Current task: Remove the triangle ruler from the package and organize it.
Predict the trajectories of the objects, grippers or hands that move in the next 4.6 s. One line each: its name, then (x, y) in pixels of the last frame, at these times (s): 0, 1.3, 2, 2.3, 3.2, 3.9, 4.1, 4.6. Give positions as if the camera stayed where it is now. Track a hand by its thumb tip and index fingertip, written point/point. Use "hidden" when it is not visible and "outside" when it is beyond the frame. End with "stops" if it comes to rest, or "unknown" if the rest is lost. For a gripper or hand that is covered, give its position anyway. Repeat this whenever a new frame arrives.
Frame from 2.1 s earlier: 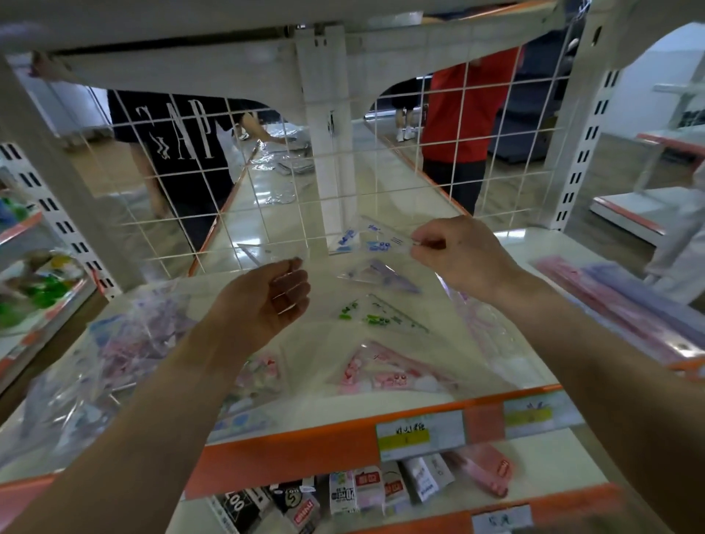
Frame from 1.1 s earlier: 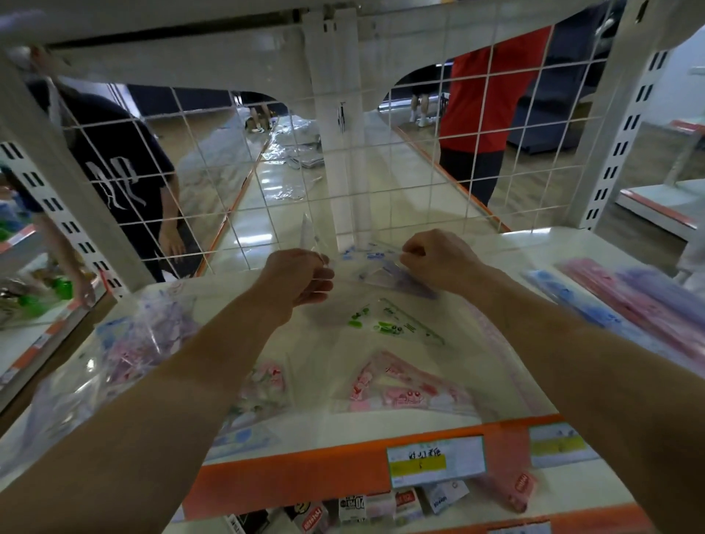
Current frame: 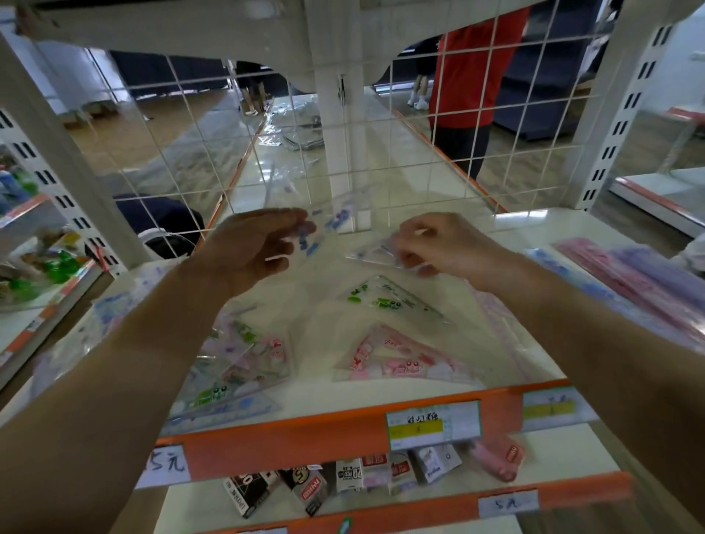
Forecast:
blue-patterned triangle ruler: (327, 221) (366, 243) (372, 244) stops
clear triangle ruler: (282, 200) hidden (307, 204) (289, 204) (358, 240) (282, 236) (279, 254) (271, 263)
left hand: (302, 219)/(309, 220) (349, 223)/(346, 225) (323, 226)/(322, 230) (301, 232)/(309, 236) (313, 204)/(320, 210) (208, 243)/(213, 238) (197, 254)/(203, 249) (200, 342)/(198, 317)
right hand: (388, 236)/(393, 237) (387, 247)/(387, 233) (393, 242)/(393, 240) (377, 272)/(382, 258) (386, 215)/(371, 225) (310, 243)/(313, 238) (308, 260)/(312, 257) (228, 350)/(263, 318)

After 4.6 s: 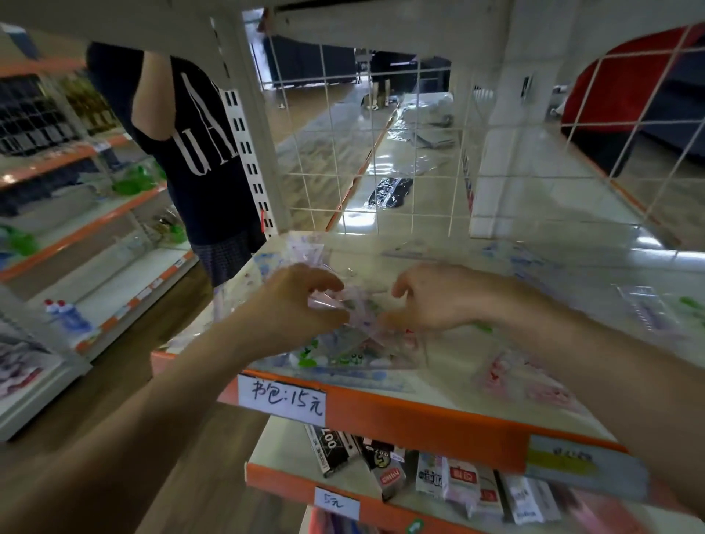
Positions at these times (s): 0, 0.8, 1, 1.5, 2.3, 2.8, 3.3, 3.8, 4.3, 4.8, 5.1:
pink cartoon triangle ruler: hidden (371, 321) (397, 321) (501, 302) (445, 265) (461, 224) (465, 253) (494, 293) (522, 373) (515, 370) (516, 376)
green cartoon triangle ruler: (336, 352) (348, 336) (364, 330) (410, 309) (354, 255) (404, 259) (438, 241) (474, 253) (462, 267) (469, 270) (494, 278)
left hand: (348, 310)/(347, 288) (348, 347)/(341, 311) (382, 308)/(379, 278) (393, 293)/(397, 265) (358, 252)/(367, 244) (410, 248)/(422, 246) (441, 249)/(449, 244) (484, 265)/(483, 265) (443, 254)/(456, 263) (454, 258)/(465, 266) (475, 266)/(479, 268)
right hand: (371, 324)/(397, 303) (387, 344)/(386, 333) (400, 326)/(396, 324) (500, 287)/(488, 286) (481, 261)/(475, 263) (475, 266)/(479, 259) (532, 230)/(524, 227) (577, 312)/(566, 287) (603, 393)/(603, 400) (564, 402)/(554, 378) (569, 399)/(560, 385)

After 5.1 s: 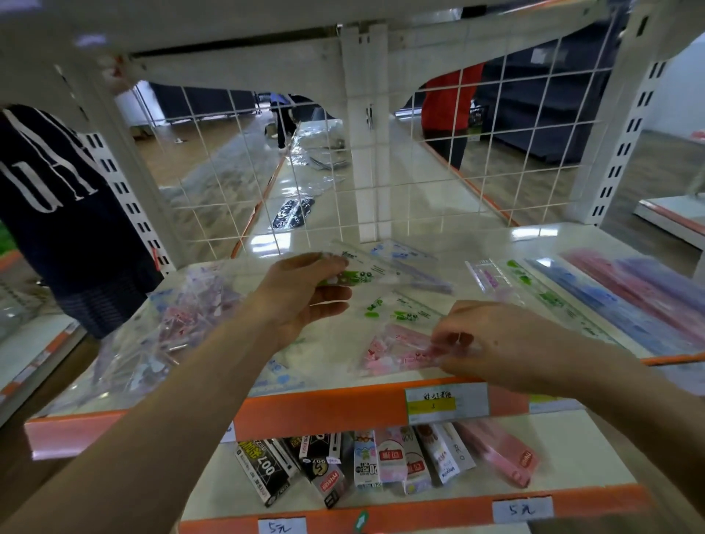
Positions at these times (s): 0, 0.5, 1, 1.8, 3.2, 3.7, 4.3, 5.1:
green cartoon triangle ruler: (355, 270) (395, 268) (400, 309) stops
translucent pink triangle ruler: hidden hidden hidden (248, 325) (294, 280) (300, 289) (290, 283) (307, 263)
left hand: (346, 263)/(350, 265) (389, 260)/(392, 260) (332, 264)/(339, 260) (229, 297)/(240, 290) (279, 323)/(272, 289) (296, 350)/(289, 310) (283, 338)/(282, 302) (275, 303)/(279, 280)
right hand: (428, 353)/(424, 345) (431, 278)/(427, 272) (434, 307)/(431, 304) (243, 344)/(279, 332) (317, 295)/(324, 297) (323, 306)/(332, 312) (319, 296)/(323, 303) (340, 280)/(342, 288)

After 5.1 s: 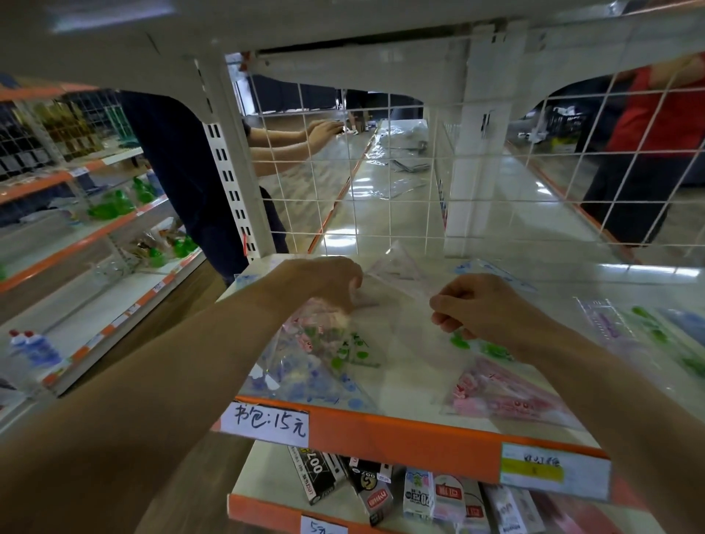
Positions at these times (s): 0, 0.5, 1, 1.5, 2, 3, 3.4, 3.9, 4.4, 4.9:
translucent pink triangle ruler: (398, 274) (421, 272) (424, 293) (402, 292) (417, 266) (464, 284) (474, 334) (508, 387) (497, 394) (497, 394)
clear triangle ruler: (355, 297) (371, 312) (366, 310) (363, 310) (358, 241) (369, 245) (353, 258) (441, 265) (499, 287) (478, 273)
left hand: (353, 308)/(358, 283) (364, 317)/(348, 302) (365, 319)/(351, 302) (369, 314)/(350, 307) (354, 266)/(365, 267) (375, 271)/(383, 272) (356, 278)/(368, 282) (441, 293)/(460, 291) (472, 304)/(493, 266) (438, 278)/(449, 289)
right hand: (431, 299)/(432, 307) (446, 267)/(454, 287) (461, 291)/(467, 306) (432, 281)/(435, 291) (463, 274)/(461, 275) (518, 301)/(513, 303) (533, 344)/(539, 360) (578, 386)/(571, 397) (530, 297)/(519, 278) (506, 282)/(500, 253)

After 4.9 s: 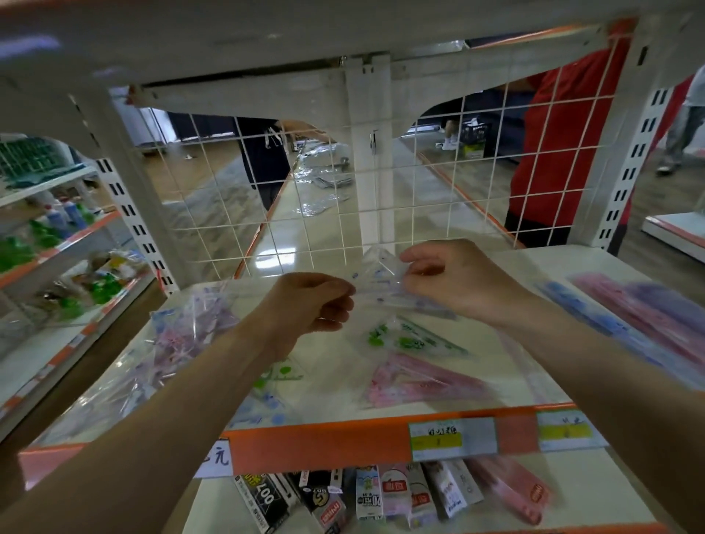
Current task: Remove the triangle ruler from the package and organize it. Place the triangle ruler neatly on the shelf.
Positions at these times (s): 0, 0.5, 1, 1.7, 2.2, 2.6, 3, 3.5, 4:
clear triangle ruler: (378, 275) (317, 273) (306, 285) hidden hidden hidden hidden hidden hidden
translucent lilac triangle ruler: hidden hidden hidden hidden hidden (192, 312) (194, 308) (198, 315) (199, 290)
pink-and-white triangle ruler: hidden hidden hidden hidden hidden (230, 337) (228, 327) (224, 340) (210, 305)
left hand: (344, 285)/(354, 294) (289, 272)/(293, 272) (233, 273)/(239, 278) (192, 335)/(172, 304) (206, 350)/(191, 326) (208, 345)/(188, 327) (206, 327)/(185, 314) (209, 302)/(211, 306) (212, 299)/(216, 295)
right hand: (401, 280)/(394, 255) (335, 268)/(354, 269) (321, 281)/(323, 270) (177, 303)/(191, 287) (182, 321)/(205, 308) (194, 321)/(220, 306) (196, 288)/(196, 267) (199, 290)/(194, 277) (238, 298)/(239, 299)

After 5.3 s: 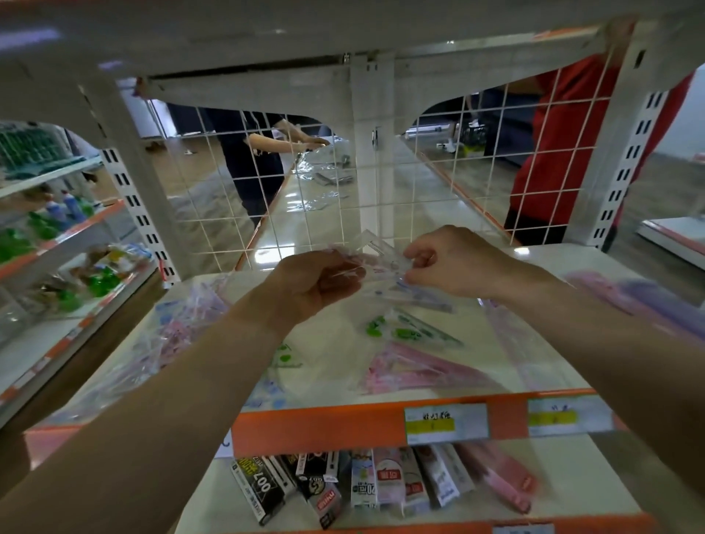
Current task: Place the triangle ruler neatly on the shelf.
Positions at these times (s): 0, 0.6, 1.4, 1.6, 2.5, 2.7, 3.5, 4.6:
translucent lilac triangle ruler: (380, 260) (404, 284) (413, 294) stops
pink-and-white triangle ruler: (347, 268) (331, 273) (383, 260) (391, 261) (422, 328) (419, 319) (402, 279) (413, 364)
left hand: (347, 261)/(354, 258) (315, 276)/(322, 262) (360, 263)/(367, 265) (359, 266)/(366, 266) (362, 322)/(377, 329) (383, 310)/(391, 315) (404, 270)/(423, 290) (405, 370)/(383, 337)
right hand: (404, 276)/(403, 261) (436, 296)/(436, 288) (408, 235)/(410, 232) (422, 264)/(420, 258) (466, 322)/(454, 312) (454, 297)/(440, 289) (408, 306)/(404, 301) (433, 381)/(433, 359)

